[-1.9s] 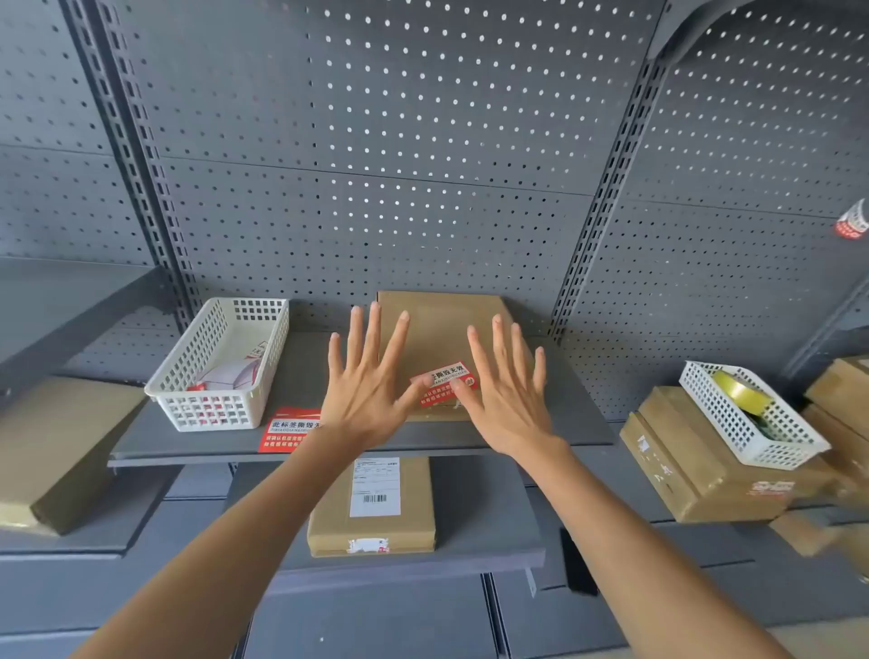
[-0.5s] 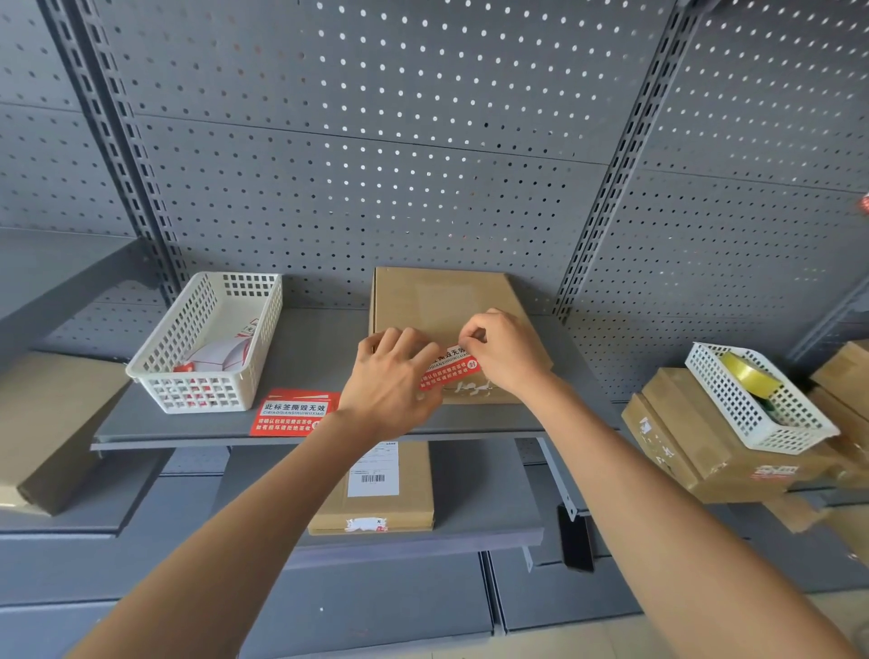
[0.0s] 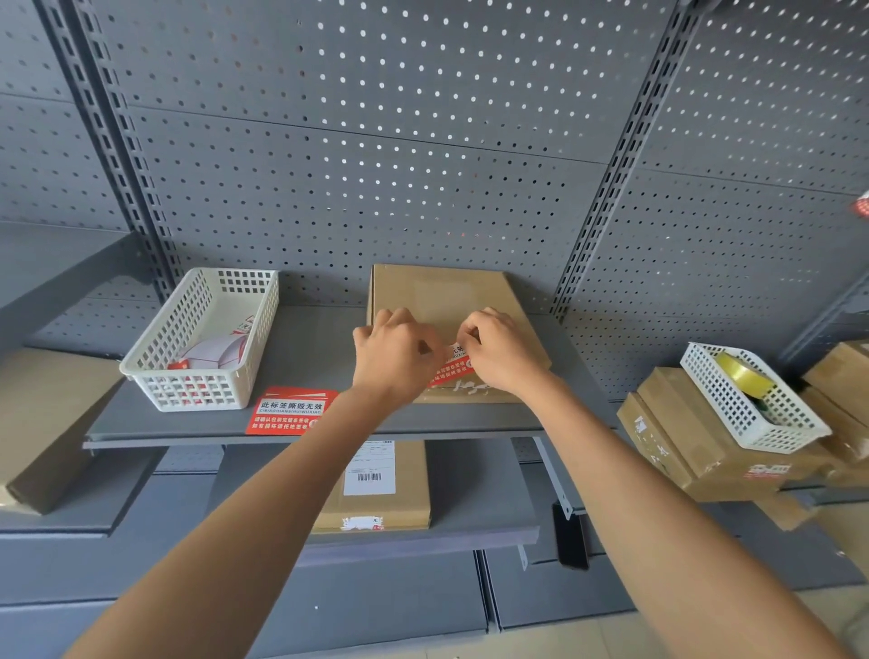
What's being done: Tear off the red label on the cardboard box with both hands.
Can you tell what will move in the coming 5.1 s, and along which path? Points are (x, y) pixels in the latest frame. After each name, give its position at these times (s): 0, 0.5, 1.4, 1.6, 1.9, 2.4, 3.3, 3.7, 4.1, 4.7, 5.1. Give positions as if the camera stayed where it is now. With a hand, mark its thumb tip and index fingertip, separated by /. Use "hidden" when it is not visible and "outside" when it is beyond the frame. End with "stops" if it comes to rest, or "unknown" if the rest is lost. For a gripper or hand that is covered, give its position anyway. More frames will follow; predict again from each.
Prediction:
right hand: (466, 335)/(460, 345) (466, 331)/(460, 340) (463, 346)/(468, 352) (462, 359)/(470, 352) (463, 357)/(470, 360) (463, 357)/(468, 360) (455, 350)/(462, 353) (456, 347)/(461, 350) (464, 357)/(466, 358) stops

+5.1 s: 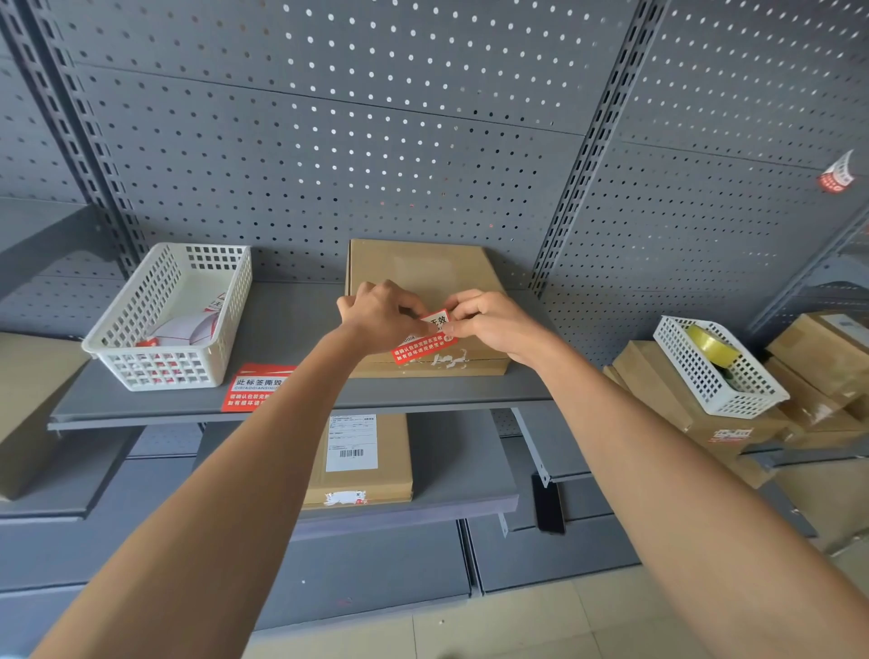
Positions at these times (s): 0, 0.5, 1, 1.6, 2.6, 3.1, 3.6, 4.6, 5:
left hand: (437, 319)/(423, 325) (437, 328)/(427, 323) (427, 333)/(416, 321) (411, 331)/(403, 334) (410, 345)/(399, 327) (402, 353)/(385, 310) (396, 360)/(388, 308) (399, 353)/(395, 324) (397, 338)/(390, 337)
right hand: (442, 330)/(443, 333) (442, 329)/(444, 322) (438, 339)/(450, 339) (435, 331)/(443, 312) (422, 331)/(430, 324) stops

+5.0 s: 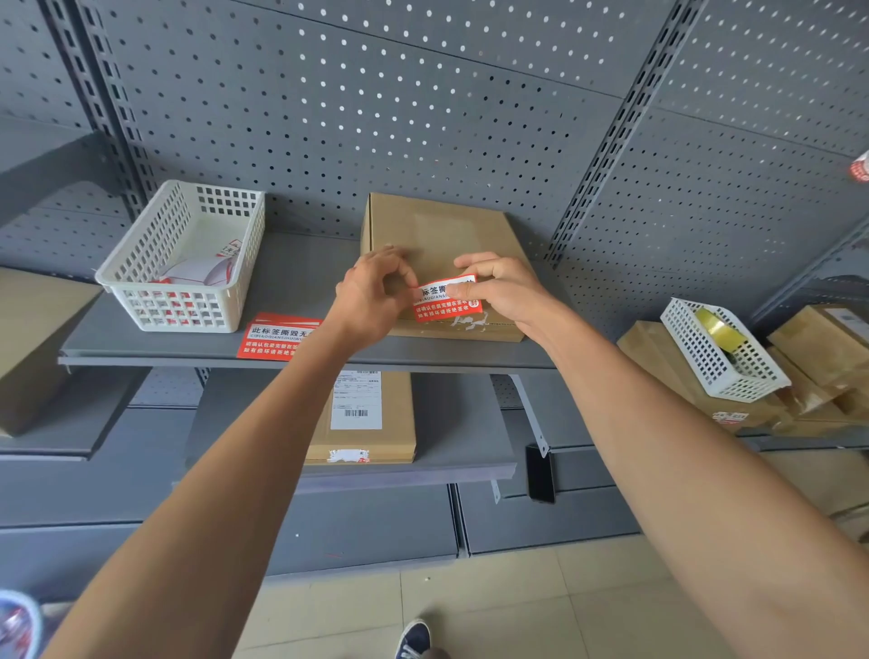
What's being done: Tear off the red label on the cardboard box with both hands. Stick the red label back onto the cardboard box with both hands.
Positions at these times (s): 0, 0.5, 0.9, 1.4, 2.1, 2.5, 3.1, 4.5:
red and white label: (445, 299) (447, 299) (446, 299) (456, 302) (453, 301) (453, 301) (444, 277) (483, 309)
left hand: (420, 295)/(415, 293) (420, 302)/(418, 295) (430, 312)/(421, 285) (421, 309)/(423, 312) (417, 311)/(429, 307) (417, 309)/(430, 306) (421, 258)/(417, 241) (462, 294)/(466, 298)
right hand: (447, 293)/(451, 287) (446, 292)/(451, 286) (447, 295)/(451, 289) (449, 299)/(449, 289) (448, 294)/(449, 288) (447, 293)/(451, 289) (473, 275)/(470, 272) (506, 306)/(502, 312)

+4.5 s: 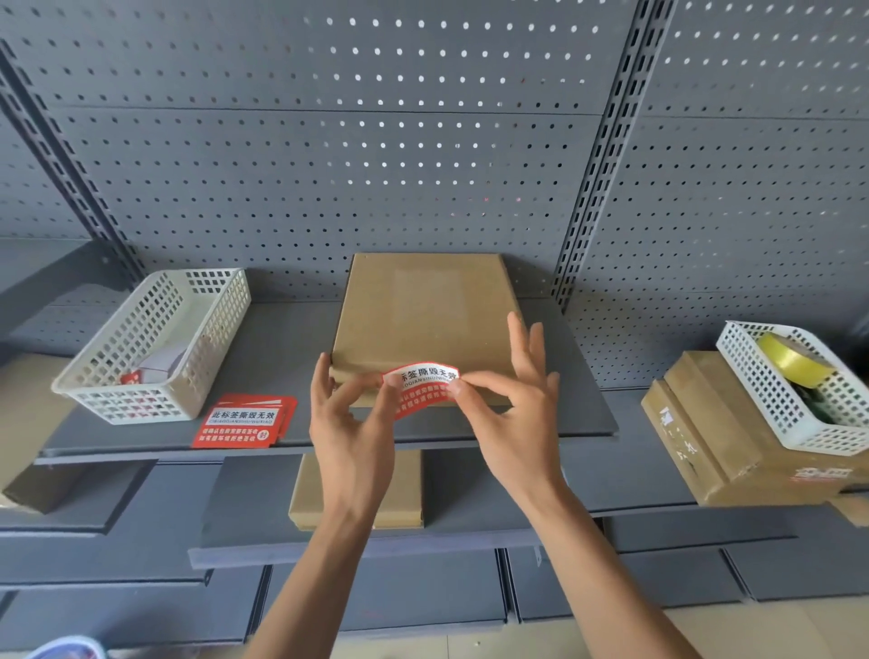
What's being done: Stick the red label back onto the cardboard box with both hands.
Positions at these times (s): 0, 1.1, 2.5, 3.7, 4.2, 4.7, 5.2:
red and white label: (422, 387) (442, 286) (436, 276) (435, 283) (430, 283) (431, 277) (434, 246)
flat brown cardboard box: (428, 327) (431, 287) (437, 278) (443, 285) (442, 288) (444, 286) (452, 265)
left hand: (395, 374)/(402, 376) (404, 260)/(405, 293) (404, 255)/(396, 291) (396, 264)/(392, 272) (414, 248)/(380, 271) (388, 247)/(376, 259) (397, 226)/(378, 221)
right hand: (449, 382)/(446, 388) (480, 279)/(479, 296) (464, 264)/(477, 288) (480, 267)/(485, 238) (438, 244)/(459, 236) (471, 242)/(459, 226) (475, 213)/(463, 190)

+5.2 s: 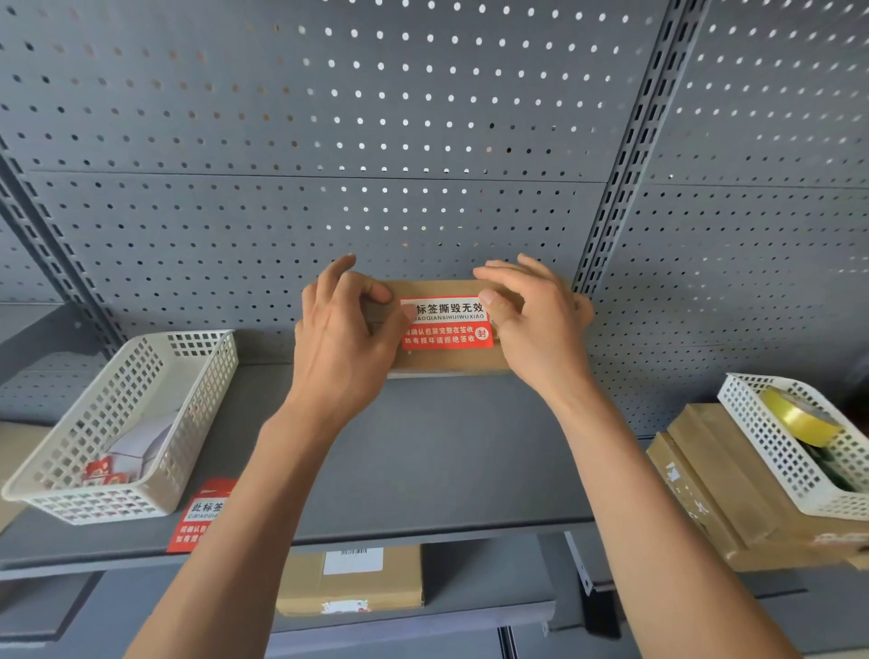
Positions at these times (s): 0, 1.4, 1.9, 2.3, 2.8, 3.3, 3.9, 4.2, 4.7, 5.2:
left hand: (407, 306)/(386, 299) (427, 321)/(382, 299) (432, 342)/(386, 298) (444, 340)/(378, 299) (452, 341)/(378, 301) (430, 353)/(380, 302) (425, 336)/(380, 301) (417, 357)/(382, 301) (440, 343)/(379, 300) (422, 348)/(380, 302)
right hand: (488, 289)/(474, 265) (442, 298)/(469, 279) (438, 324)/(465, 278) (443, 358)/(462, 275) (443, 350)/(463, 277) (474, 347)/(470, 269) (474, 342)/(471, 269) (482, 360)/(472, 270) (447, 341)/(468, 266) (472, 344)/(470, 267)

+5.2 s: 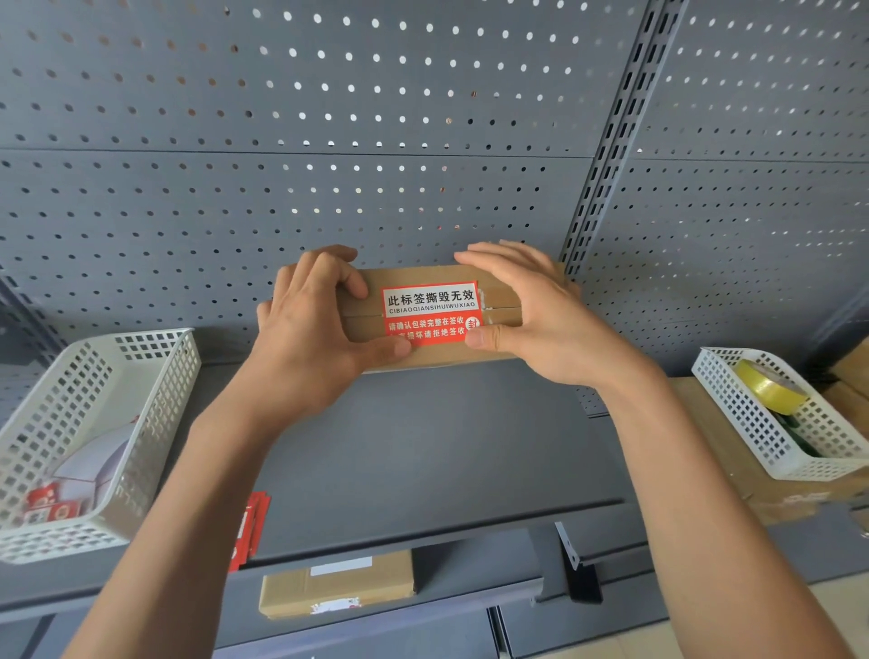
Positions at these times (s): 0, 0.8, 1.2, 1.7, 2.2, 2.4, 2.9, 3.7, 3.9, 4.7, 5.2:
red and white label: (432, 314) (431, 317) (429, 317) (432, 318) (434, 319) (432, 320) (432, 325) stops
left hand: (410, 345)/(360, 297) (431, 297)/(352, 302) (408, 296)/(353, 301) (387, 296)/(356, 299) (408, 264)/(357, 303) (426, 272)/(355, 306) (386, 282)/(351, 309) (408, 355)/(356, 316) (412, 383)/(357, 319) (439, 359)/(355, 310) (417, 365)/(354, 316)
right hand: (463, 338)/(458, 253) (436, 291)/(469, 263) (462, 285)/(469, 261) (484, 284)/(472, 258) (444, 262)/(465, 276) (431, 268)/(468, 279) (475, 275)/(463, 278) (472, 334)/(466, 263) (476, 359)/(463, 270) (440, 343)/(459, 255) (467, 345)/(460, 263)

